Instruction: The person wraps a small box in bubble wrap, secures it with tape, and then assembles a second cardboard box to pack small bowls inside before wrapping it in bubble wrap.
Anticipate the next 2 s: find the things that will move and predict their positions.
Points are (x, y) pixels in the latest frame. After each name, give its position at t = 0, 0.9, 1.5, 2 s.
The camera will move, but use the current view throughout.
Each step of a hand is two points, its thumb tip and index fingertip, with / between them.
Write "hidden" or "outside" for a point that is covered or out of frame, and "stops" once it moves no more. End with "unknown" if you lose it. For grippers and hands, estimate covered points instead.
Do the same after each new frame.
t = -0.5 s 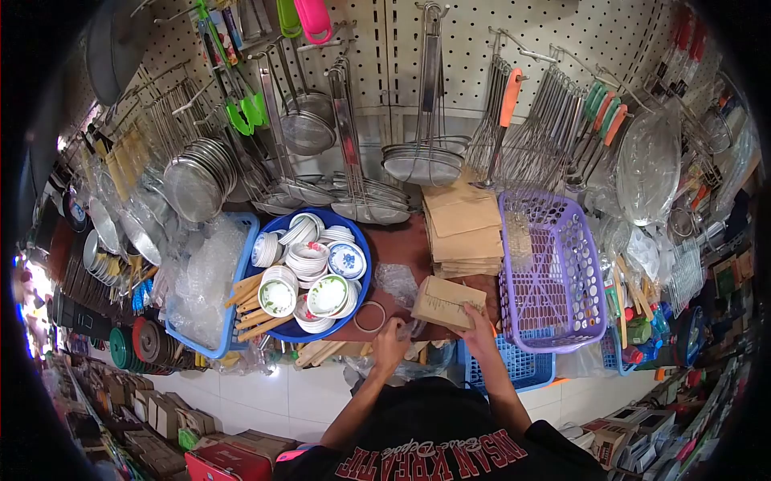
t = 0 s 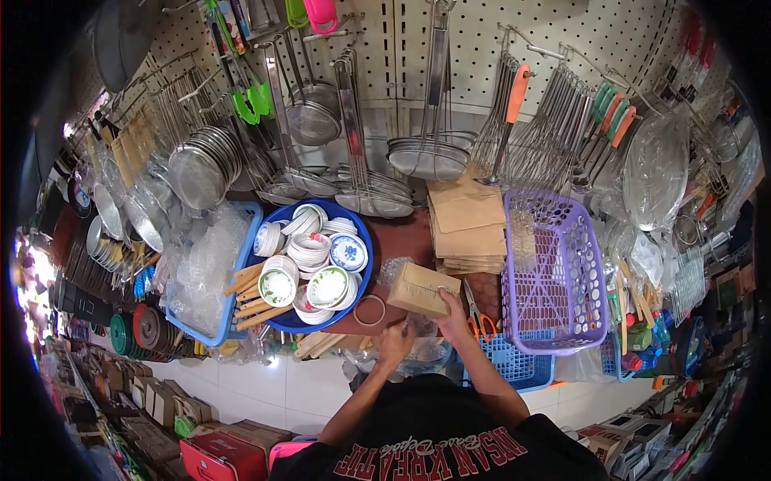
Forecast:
small brown cardboard box: (424, 291) (442, 288) (442, 293) (437, 301)
clear bubble wrap sheet: (404, 310) (412, 300) (406, 290) (406, 282)
left hand: (412, 326)/(408, 326) (418, 311)/(418, 297) (414, 294)/(411, 264) (415, 274)/(414, 255)
right hand: (443, 292)/(439, 284) (461, 291)/(456, 283) (462, 297)/(459, 289) (454, 302)/(449, 296)

